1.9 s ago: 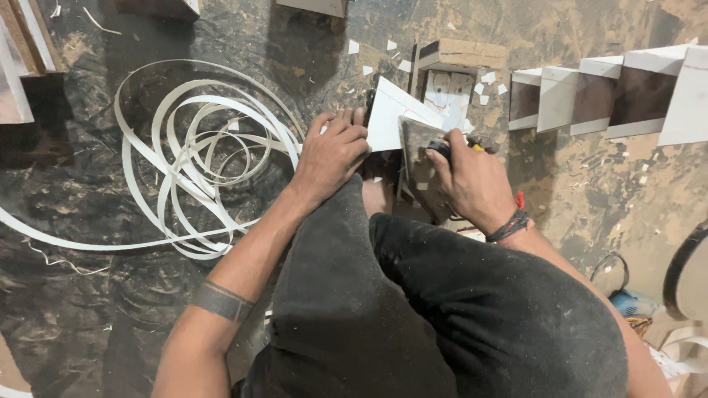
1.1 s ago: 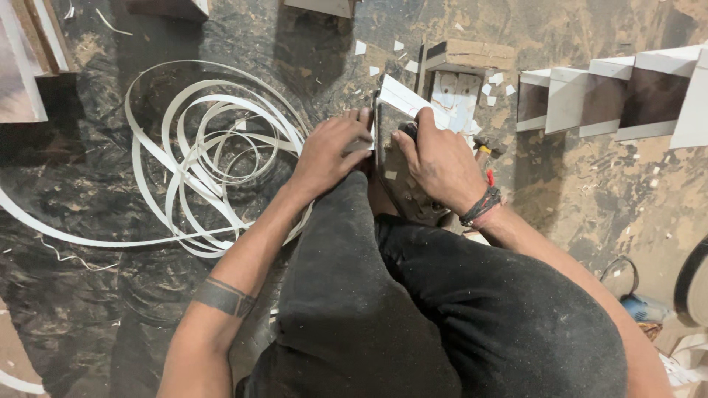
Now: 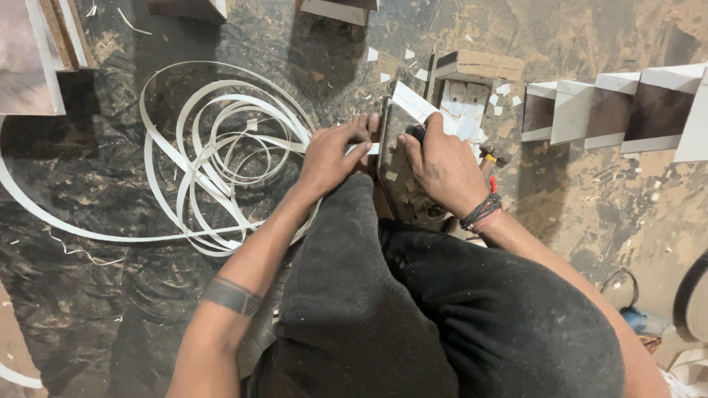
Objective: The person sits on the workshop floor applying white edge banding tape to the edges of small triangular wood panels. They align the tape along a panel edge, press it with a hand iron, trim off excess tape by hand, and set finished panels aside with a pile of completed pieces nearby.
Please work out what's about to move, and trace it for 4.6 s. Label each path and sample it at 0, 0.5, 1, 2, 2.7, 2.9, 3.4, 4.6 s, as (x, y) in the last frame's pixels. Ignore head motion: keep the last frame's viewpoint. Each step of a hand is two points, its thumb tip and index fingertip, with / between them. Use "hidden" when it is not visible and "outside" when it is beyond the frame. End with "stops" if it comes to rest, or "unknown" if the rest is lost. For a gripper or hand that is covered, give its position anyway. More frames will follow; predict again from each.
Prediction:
metal hand iron with black handle: (412, 177) (411, 176) (414, 176) (440, 183) (528, 221) (522, 247) (538, 250) (538, 250)
tapered wood panel piece, white and brown: (412, 106) (412, 106) (412, 106) (406, 119) (436, 126) (439, 125) (434, 124) (421, 113)
coil of white edge banding tape: (229, 160) (217, 150) (199, 171) stops
left hand: (371, 145)/(366, 140) (346, 157)/(345, 138) (329, 163)/(333, 144) (375, 154)/(372, 145) (385, 154)/(388, 141) (389, 159)/(389, 144) (387, 158)/(385, 143) (387, 148)/(380, 139)
right hand: (405, 137)/(433, 133) (402, 137)/(430, 136) (403, 138)/(431, 134) (426, 149)/(454, 139) (524, 197)/(540, 193) (518, 228)/(529, 230) (508, 210)/(521, 200) (432, 88)/(439, 77)

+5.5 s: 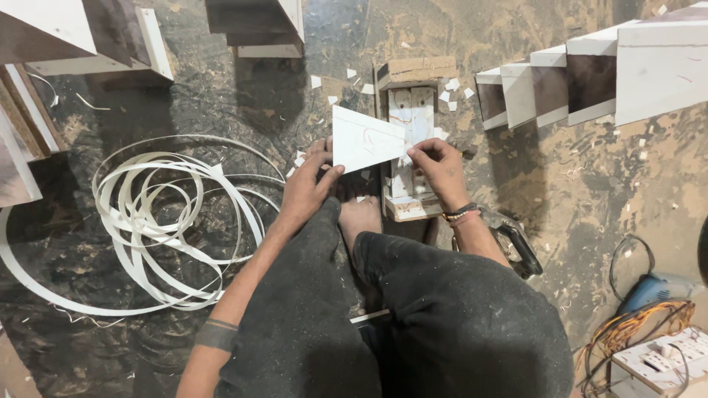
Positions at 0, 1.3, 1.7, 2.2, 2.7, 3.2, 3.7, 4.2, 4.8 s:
coil of white edge banding tape: (177, 223) (177, 223) (177, 223) (177, 223) (177, 223) (177, 223) (177, 223) (176, 213) (172, 209)
left hand: (340, 170)/(334, 158) (342, 168)/(336, 159) (341, 167)/(336, 159) (345, 167)/(335, 150) (341, 165)/(335, 150) (332, 161)/(333, 142) (295, 163)/(298, 137) (265, 162)/(270, 151) (71, 96)/(80, 60)
right hand: (409, 151)/(411, 151) (397, 146)/(397, 123) (394, 142)/(402, 112) (358, 163)/(410, 110) (383, 142)/(395, 114) (422, 133)/(413, 121) (406, 144)/(406, 138) (425, 143)/(415, 149) (419, 141)/(410, 141)

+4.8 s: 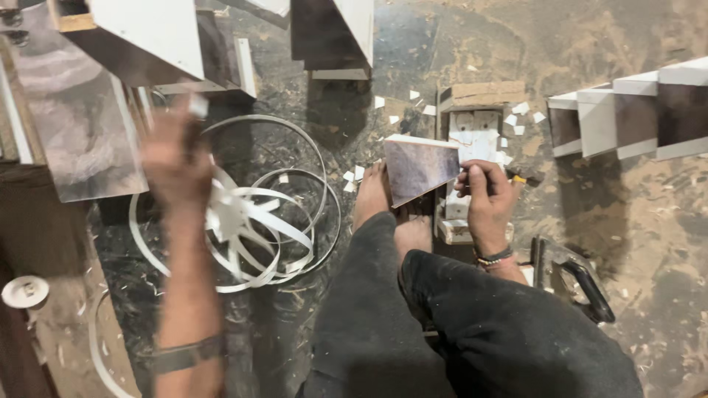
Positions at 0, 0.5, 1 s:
coil of white edge banding tape: (241, 216) (204, 216) (264, 221)
left hand: (178, 122)/(188, 94) (387, 190)/(412, 151) (141, 168)/(142, 126)
right hand: (476, 171)/(467, 169) (446, 183)/(428, 172) outside

